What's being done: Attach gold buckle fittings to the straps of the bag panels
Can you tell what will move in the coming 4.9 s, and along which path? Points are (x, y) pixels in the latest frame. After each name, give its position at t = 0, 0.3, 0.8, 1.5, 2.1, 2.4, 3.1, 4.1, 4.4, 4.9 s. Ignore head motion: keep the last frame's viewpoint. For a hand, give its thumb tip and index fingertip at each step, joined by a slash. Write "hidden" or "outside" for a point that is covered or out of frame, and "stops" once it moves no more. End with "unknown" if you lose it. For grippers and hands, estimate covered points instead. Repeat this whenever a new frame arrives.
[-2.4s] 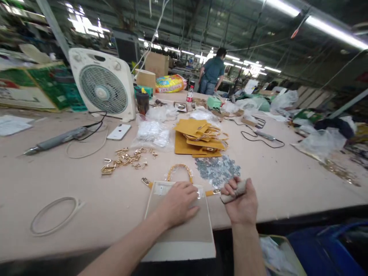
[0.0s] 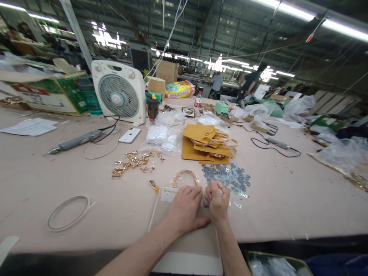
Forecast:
grey cylindrical pressing tool: (210, 198) (209, 196) (211, 198) (190, 202) (187, 196) (185, 198) (189, 197) (190, 196) (189, 196) (189, 200)
left hand: (210, 220)/(206, 194) (209, 219)/(206, 195) (187, 208)/(190, 196) (182, 203)/(187, 200) (181, 201)/(184, 200) (181, 201)/(183, 200) (181, 204)/(187, 197) (184, 206)/(186, 202) (183, 205)/(185, 203) (184, 208)/(188, 198)
right hand: (214, 180)/(214, 196) (216, 181)/(214, 195) (219, 183)/(213, 193) (201, 188)/(195, 202) (190, 183)/(186, 197) (180, 185)/(180, 198) (196, 176)/(192, 189) (196, 170)/(194, 182) (192, 172)/(191, 186) (195, 186)/(192, 200)

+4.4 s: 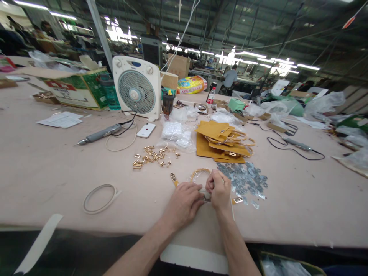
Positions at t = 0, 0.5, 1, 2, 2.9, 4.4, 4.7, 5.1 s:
grey cylindrical pressing tool: (210, 193) (212, 198) (210, 199) (208, 194) (209, 196) (207, 190) (207, 193) (222, 199)
left hand: (203, 202)/(204, 200) (204, 205)/(208, 195) (207, 209)/(209, 197) (207, 206)/(207, 196) (206, 208)/(207, 198) stops
right hand: (214, 170)/(212, 184) (219, 184)/(214, 197) (215, 180)/(213, 196) (213, 185)/(212, 200) (218, 184)/(215, 200) (205, 177)/(205, 192) (201, 184)/(204, 199) (216, 191)/(216, 208)

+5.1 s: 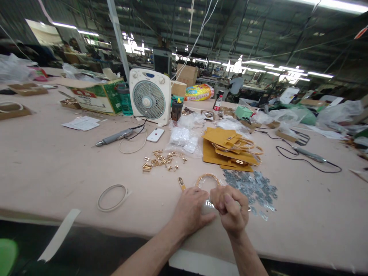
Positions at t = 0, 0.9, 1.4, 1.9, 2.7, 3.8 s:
grey cylindrical pressing tool: (229, 204) (229, 201) (196, 201) (194, 194) (193, 189) (190, 188)
left hand: (213, 216)/(212, 205) (192, 205)/(194, 188) (193, 208)/(194, 202) (190, 209)/(195, 198) (194, 212)/(194, 197) (192, 213)/(193, 196)
right hand: (224, 196)/(223, 213) (245, 184)/(240, 195) (199, 190)/(195, 205) (188, 183)/(187, 195) (187, 179)/(188, 192) (185, 181)/(187, 194)

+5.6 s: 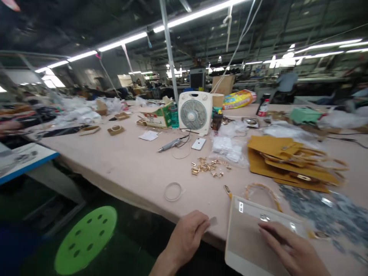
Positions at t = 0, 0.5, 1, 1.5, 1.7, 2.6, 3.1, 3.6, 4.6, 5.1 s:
strip of beige masking tape: (210, 222) (249, 228) (255, 235) (282, 263) (288, 253) (272, 242) (274, 246) (274, 242) (260, 242) (268, 241)
left hand: (206, 223)/(207, 231) (240, 229)/(242, 236) (250, 236)/(254, 250) (274, 263)/outside (278, 255)/(283, 266) (273, 239)/(274, 251) (273, 244)/(278, 252) (273, 242)/(278, 240) (262, 249)/(261, 216) (266, 239)/(271, 249)
right hand: (265, 236)/(260, 228) (250, 233)/(243, 223) (260, 237)/(256, 242) (290, 267)/(288, 275) (293, 262)/(289, 266) (326, 274)/outside (302, 223)/(303, 229) (296, 227)/(295, 222) (266, 243)/(255, 235) (272, 242)/(271, 245)

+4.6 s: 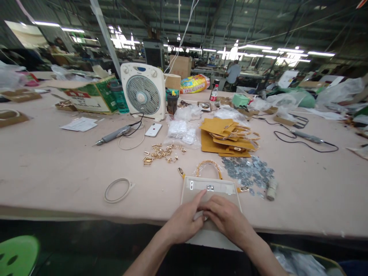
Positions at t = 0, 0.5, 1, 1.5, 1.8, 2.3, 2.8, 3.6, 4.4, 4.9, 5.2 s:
strip of beige masking tape: (201, 215) (206, 212) (204, 211) (208, 218) (204, 213) (204, 212) (201, 203) (187, 201) (170, 205) (168, 205) (173, 206)
left hand: (204, 219)/(205, 190) (206, 210)/(210, 216) (204, 205)/(205, 213) (206, 211)/(209, 217) (202, 205)/(205, 212) (201, 204)/(203, 211) (198, 198)/(200, 201) (175, 191)/(181, 190) (167, 205)/(166, 177) (167, 206)/(175, 190) (172, 205)/(176, 216)
right hand: (207, 212)/(199, 209) (211, 210)/(210, 214) (210, 211)/(206, 215) (218, 185)/(217, 188) (209, 185)/(209, 189) (207, 187)/(205, 184) (212, 178)/(209, 177) (202, 207)/(200, 212) (144, 264)/(142, 254) (174, 208)/(170, 207) (178, 207)/(175, 211)

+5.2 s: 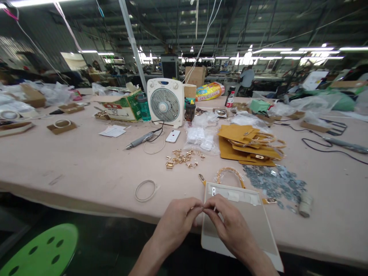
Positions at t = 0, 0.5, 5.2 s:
beige-backed yellow bag panel with handle: (238, 222) (238, 222) (245, 130)
left hand: (202, 207)/(206, 218) (198, 203)/(198, 208) (235, 168)/(234, 168)
right hand: (208, 209)/(205, 213) (212, 238)/(205, 244) (280, 138)/(276, 141)

